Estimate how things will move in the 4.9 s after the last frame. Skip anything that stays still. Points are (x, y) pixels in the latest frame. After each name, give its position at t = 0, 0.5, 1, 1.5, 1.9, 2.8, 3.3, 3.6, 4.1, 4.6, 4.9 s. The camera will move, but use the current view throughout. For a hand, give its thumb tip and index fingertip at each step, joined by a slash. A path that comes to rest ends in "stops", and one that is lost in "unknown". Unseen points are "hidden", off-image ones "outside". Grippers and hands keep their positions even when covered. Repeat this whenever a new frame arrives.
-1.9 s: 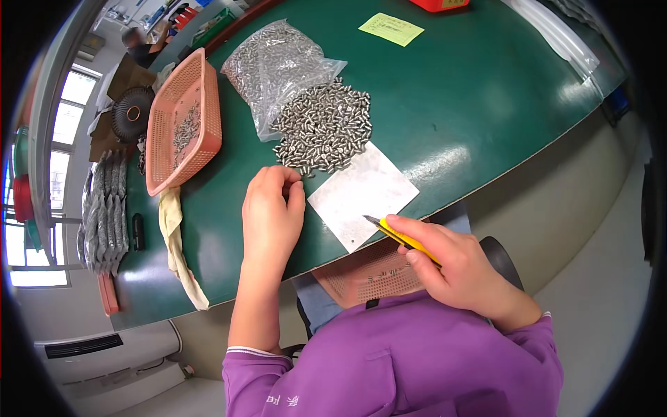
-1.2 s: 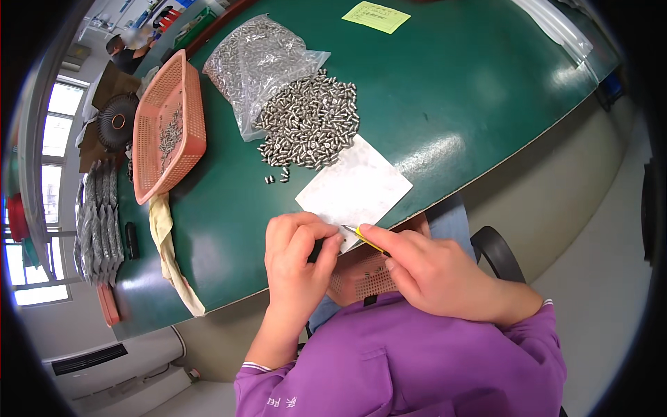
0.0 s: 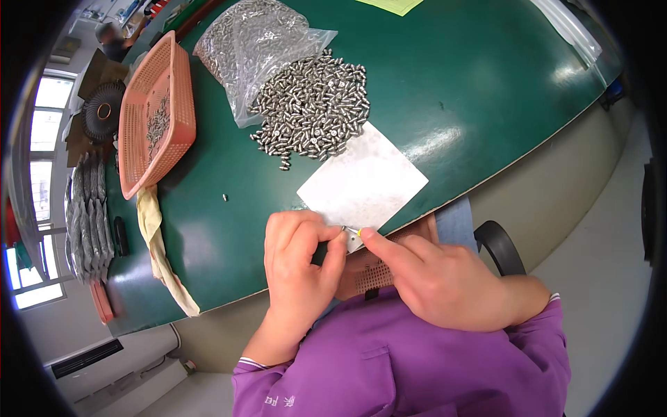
yellow utility knife: (361, 234) (412, 226) (397, 238) (365, 231) (360, 233) (400, 233) (374, 235) (363, 233) (362, 233) (410, 226) (403, 236)
small metal pin: (225, 197) (259, 206) (300, 217) (345, 228) (344, 229) hidden hidden hidden hidden hidden hidden
small metal pin: (285, 168) (285, 168) (285, 168) (285, 168) (285, 168) (284, 169) (324, 207) (349, 231) (349, 230) hidden hidden
left hand: (335, 236)/(330, 234) (240, 213)/(237, 201) (217, 218)/(215, 214) (335, 235)/(334, 228) (332, 235)/(329, 228) (283, 188)/(277, 178) (328, 231)/(322, 228) (335, 235)/(329, 232) (338, 236)/(330, 236) (324, 230)/(318, 219) (281, 169)/(276, 163)
right hand: (401, 272)/(366, 233) (429, 245)/(404, 206) (415, 253)/(390, 219) (403, 260)/(372, 228) (402, 267)/(367, 231) (417, 252)/(393, 216) (406, 259)/(377, 227) (403, 266)/(371, 232) (403, 273)/(370, 236) (425, 247)/(403, 208) (418, 254)/(398, 216)

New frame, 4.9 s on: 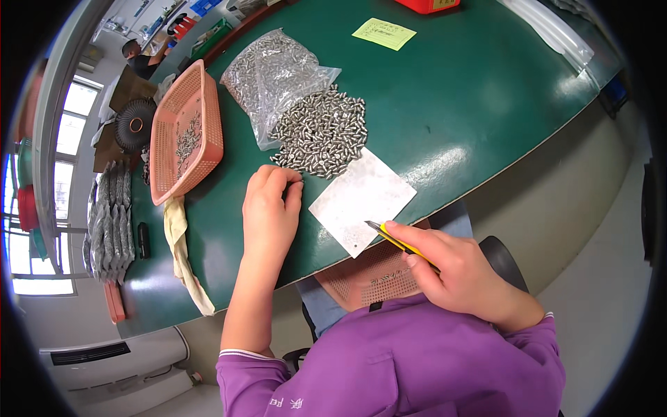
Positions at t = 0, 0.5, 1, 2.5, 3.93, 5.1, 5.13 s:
yellow utility knife: (397, 241) (365, 238) (362, 240) (395, 236) (372, 243) (384, 238) (384, 238)
left hand: (297, 185)/(293, 179) (340, 242)/(334, 239) (341, 243)/(335, 240) (294, 186)/(290, 184) (351, 253)/(345, 247) (342, 237)/(339, 229) (340, 236)/(337, 228)
right hand: (412, 258)/(391, 223) (398, 267)/(369, 236) (397, 272)/(366, 236) (413, 254)/(390, 220) (399, 265)/(369, 231) (403, 257)/(379, 223) (403, 257)/(379, 223)

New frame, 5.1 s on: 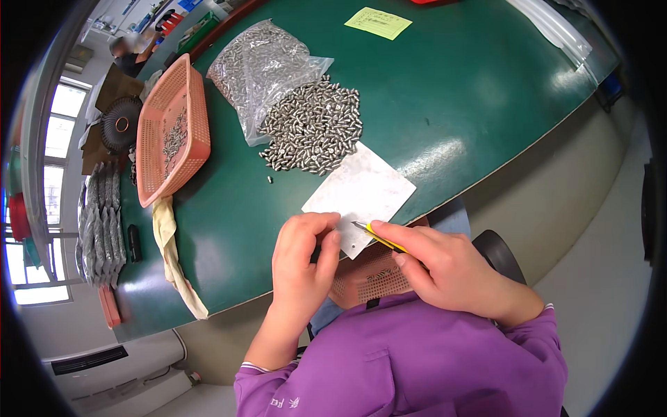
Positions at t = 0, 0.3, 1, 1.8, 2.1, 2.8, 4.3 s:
yellow utility knife: (382, 238) (382, 238) (357, 233) (348, 229) (387, 232) (396, 236) (356, 233)
small metal pin: hidden hidden (338, 228) (340, 227) (362, 262) hidden hidden
small metal pin: (270, 179) (270, 179) (270, 179) (270, 179) (270, 179) hidden (342, 229)
left hand: (335, 235)/(333, 227) (333, 237)/(328, 231) (328, 234)/(324, 227) (333, 235)/(327, 230) (341, 263)/(339, 253) (244, 225)/(240, 220) (331, 235)/(328, 230)
right hand: (402, 256)/(377, 222) (403, 258)/(378, 224) (393, 266)/(364, 232) (389, 271)/(361, 233) (403, 253)/(376, 217) (410, 253)/(387, 219) (393, 267)/(363, 233)

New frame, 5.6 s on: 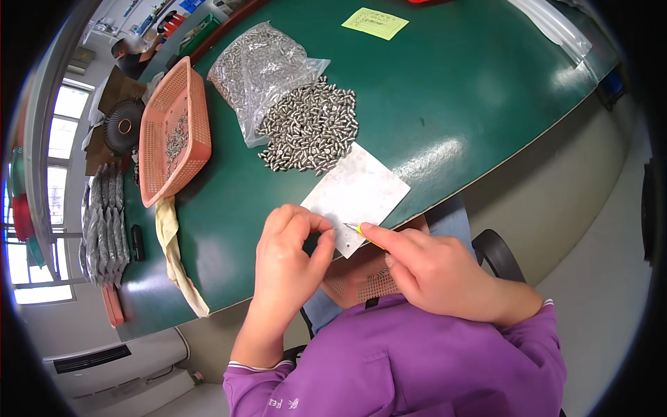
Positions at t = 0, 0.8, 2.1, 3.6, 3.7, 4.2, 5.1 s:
yellow utility knife: (361, 230) (348, 233) (376, 236) (372, 236) (387, 226) (387, 227) (359, 236)
left hand: (324, 231)/(318, 229) (334, 236)/(326, 235) (330, 232)/(327, 227) (339, 255)/(337, 247) (317, 221)/(316, 213) (311, 182)/(309, 175) (332, 240)/(327, 235)
right hand: (394, 261)/(367, 227) (387, 273)/(359, 235) (396, 258)/(371, 223) (395, 257)/(366, 225) (405, 248)/(379, 209) (406, 249)/(381, 213) (396, 264)/(366, 235)

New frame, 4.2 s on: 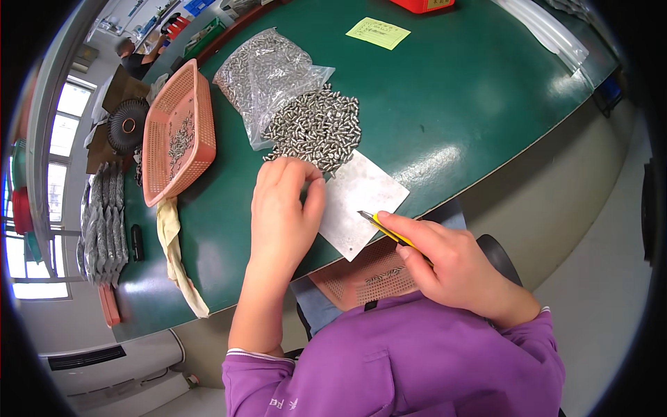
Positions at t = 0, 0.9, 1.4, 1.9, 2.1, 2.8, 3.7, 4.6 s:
yellow utility knife: (388, 229) (359, 239) (352, 243) (353, 242) (353, 243) (350, 240) (368, 240) (352, 241)
small metal pin: hidden (323, 179) (323, 179) (323, 179) (323, 179) (323, 179) hidden (336, 235)
left hand: (314, 186)/(312, 179) (333, 243)/(329, 237) (331, 244)/(326, 241) unknown
right hand: (405, 251)/(382, 216) (396, 266)/(366, 238) (388, 277)/(359, 241) (390, 274)/(359, 239) (390, 275)/(357, 240) (391, 273)/(358, 242) (391, 265)/(371, 231) (386, 273)/(360, 237)

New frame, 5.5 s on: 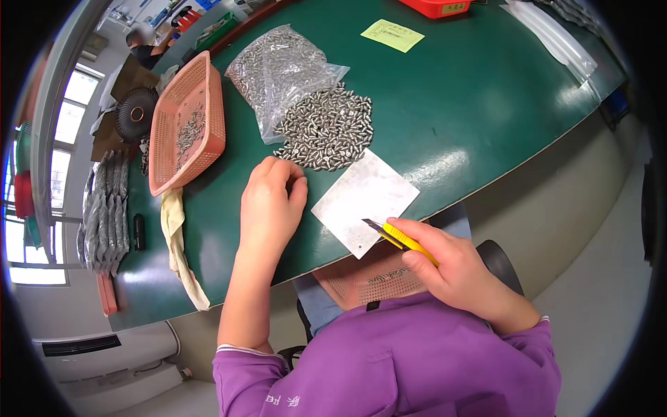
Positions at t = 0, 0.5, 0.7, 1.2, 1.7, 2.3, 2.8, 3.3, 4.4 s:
yellow utility knife: (400, 239) (388, 238) (382, 241) (360, 237) (360, 236) (372, 242) (409, 231) (400, 235) (395, 232)
left hand: (299, 182)/(295, 178) (342, 235)/(339, 230) (342, 237)/(340, 231) (338, 239)/(335, 235) (343, 241)/(337, 239) (341, 242)/(336, 238) (288, 185)/(286, 175) (299, 188)/(293, 187) (322, 218)/(318, 213)
right hand: (404, 258)/(394, 219) (395, 259)/(387, 221) (391, 263)/(382, 225) (389, 270)/(364, 234) (394, 275)/(365, 234) (396, 267)/(372, 226) (420, 249)/(404, 210) (413, 254)/(395, 216) (408, 254)/(391, 217)

